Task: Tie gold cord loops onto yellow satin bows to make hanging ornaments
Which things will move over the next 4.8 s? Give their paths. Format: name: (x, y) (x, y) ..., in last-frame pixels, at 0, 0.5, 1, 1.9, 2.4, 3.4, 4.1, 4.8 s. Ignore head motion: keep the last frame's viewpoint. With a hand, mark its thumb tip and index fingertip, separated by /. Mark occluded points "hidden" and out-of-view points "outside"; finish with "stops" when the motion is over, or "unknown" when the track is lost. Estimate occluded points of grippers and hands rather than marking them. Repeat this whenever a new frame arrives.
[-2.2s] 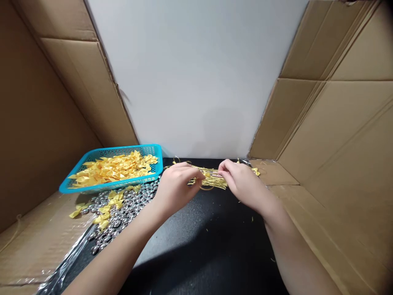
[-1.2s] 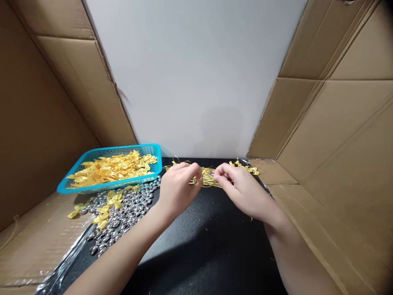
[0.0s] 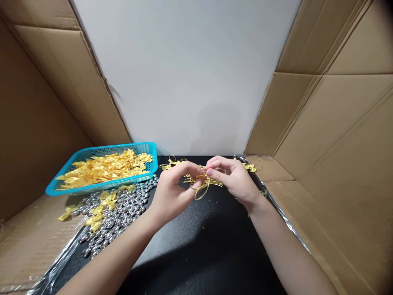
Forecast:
yellow satin bow with bell and gold loop: (201, 178) (203, 179) (205, 182) (203, 179) (202, 179) (209, 177) stops
gold cord with needle: (203, 190) (221, 197) (213, 201) (212, 199) (214, 198) (213, 182) (229, 158) (239, 156)
right hand: (204, 172)/(204, 174) (208, 176)/(204, 179) (210, 178)/(212, 181) (208, 177)/(209, 181) (208, 176)/(209, 181) (222, 154)/(223, 157) (249, 139)/(250, 143) (273, 133)/(274, 138)

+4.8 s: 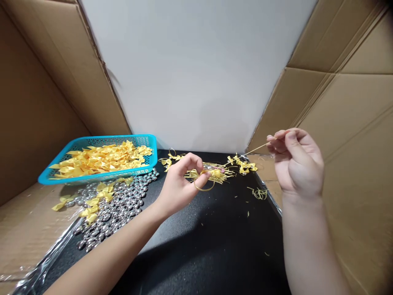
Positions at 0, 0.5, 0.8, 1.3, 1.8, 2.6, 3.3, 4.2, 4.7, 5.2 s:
yellow satin bow with bell and gold loop: (212, 174) (211, 172) (208, 169) (205, 165) (202, 162) (215, 175) (213, 173) (206, 216) (204, 215) (205, 213)
gold cord with needle: (247, 153) (241, 160) (241, 164) (241, 175) (245, 179) (250, 184) (259, 176) (204, 186) (202, 191) (202, 191)
pink thread snips: (217, 169) (217, 169) (217, 169) (217, 169) (217, 169) (217, 169) (217, 169) (217, 169) (210, 166) (220, 199)
left hand: (208, 173)/(199, 172) (206, 172)/(199, 171) (204, 170)/(197, 169) (201, 166)/(193, 166) (199, 163)/(191, 164) (210, 177)/(212, 172) (206, 177)/(210, 177) (209, 215)/(208, 220) (206, 213)/(206, 218) (205, 212)/(207, 215)
right hand: (286, 131)/(286, 137) (271, 148)/(271, 153) (279, 153)/(283, 158) (286, 172)/(291, 178) (293, 178)/(300, 187) (319, 148)/(324, 150) (329, 160)/(333, 160) (204, 156)/(203, 158) (214, 167)/(214, 168) (224, 200)/(224, 208)

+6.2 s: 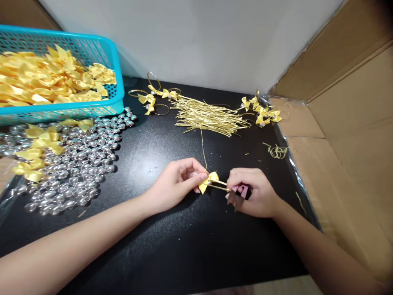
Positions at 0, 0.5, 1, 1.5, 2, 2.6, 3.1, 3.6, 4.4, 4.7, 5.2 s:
yellow satin bow with bell and gold loop: (208, 182) (210, 183) (211, 185) (211, 187) (211, 187) (211, 188) (213, 191) (209, 198) (215, 178) (215, 180) (209, 184)
pink thread snips: (239, 195) (230, 185) (227, 179) (226, 179) (227, 179) (227, 179) (225, 180) (230, 205) (253, 184) (251, 191) (242, 205)
left hand: (211, 177)/(207, 180) (211, 178)/(209, 182) (209, 178)/(208, 181) (209, 178)/(208, 182) (209, 179)/(209, 183) (209, 180)/(209, 185) (209, 180)/(208, 185) (198, 165)/(196, 165) (219, 183)/(215, 188) (211, 180)/(211, 188) (219, 189)/(216, 185)
right hand: (225, 195)/(233, 198) (225, 193)/(227, 190) (225, 181)/(230, 186) (222, 180)/(228, 186) (222, 179)/(229, 186) (222, 181)/(229, 185) (221, 179)/(229, 185) (217, 211)/(214, 191) (217, 184)/(219, 181) (220, 188)/(222, 189) (222, 189)/(218, 192)

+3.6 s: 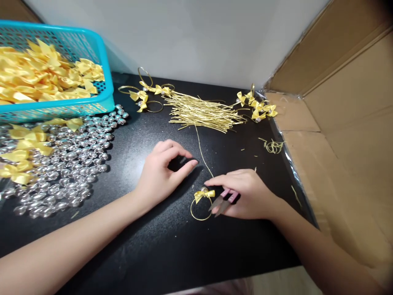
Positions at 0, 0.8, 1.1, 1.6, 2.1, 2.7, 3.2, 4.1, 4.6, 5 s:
yellow satin bow with bell and gold loop: (204, 195) (210, 175) (210, 177) (203, 180) (209, 180) (208, 181) (207, 180) (210, 175) (211, 177) (236, 216)
pink thread snips: (225, 201) (241, 175) (241, 183) (233, 196) (232, 198) (228, 199) (226, 200) (255, 165) (242, 176) (272, 262)
left hand: (193, 163)/(191, 162) (213, 180)/(210, 185) (205, 176)/(206, 184) (214, 186)/(211, 181) (211, 174)/(211, 176) (213, 175)/(215, 182) (212, 170)/(218, 180) (212, 172)/(213, 170) (213, 180)/(214, 174) (206, 194)/(220, 199)
right hand: (213, 208)/(209, 188) (212, 181)/(214, 178) (214, 184)/(217, 186) (217, 185)/(213, 189) (225, 184)/(215, 189) (221, 183)/(216, 189) (220, 183)/(215, 188) (238, 178)/(241, 179) (218, 188)/(219, 166) (260, 216)/(251, 232)

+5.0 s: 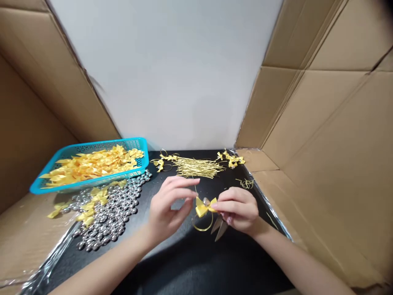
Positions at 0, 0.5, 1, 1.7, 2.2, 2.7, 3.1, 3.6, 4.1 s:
yellow satin bow with bell and gold loop: (206, 206) (192, 180) (192, 186) (195, 187) (223, 157) hidden hidden hidden hidden
pink thread snips: (221, 225) (232, 176) (212, 152) (199, 165) (229, 154) (243, 148) (212, 192) (220, 189) (218, 191)
left hand: (194, 199)/(198, 197) (191, 181)/(185, 179) (192, 186)/(186, 183) (200, 185)/(200, 183) (183, 178)/(179, 166) (87, 177)/(88, 171) outside outside (3, 227)/outside
right hand: (217, 208)/(210, 210) (211, 175)/(203, 169) (201, 157)/(203, 167) (188, 170)/(197, 178) (220, 153)/(221, 149) (236, 146)/(237, 146) (212, 195)/(214, 193) (219, 191)/(221, 189) (218, 192)/(220, 191)

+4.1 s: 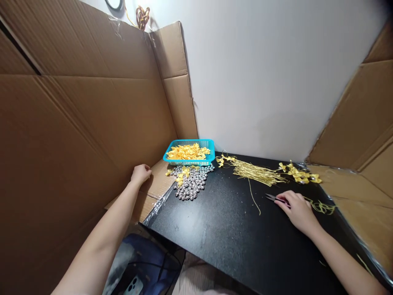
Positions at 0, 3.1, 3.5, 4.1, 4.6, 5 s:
long loose gold cord: (150, 184) outside outside stops
left hand: (154, 170)/(151, 168) outside (250, 205)/(247, 193) (239, 210)/(240, 194) (230, 196)/(232, 196) (244, 219)/(246, 198)

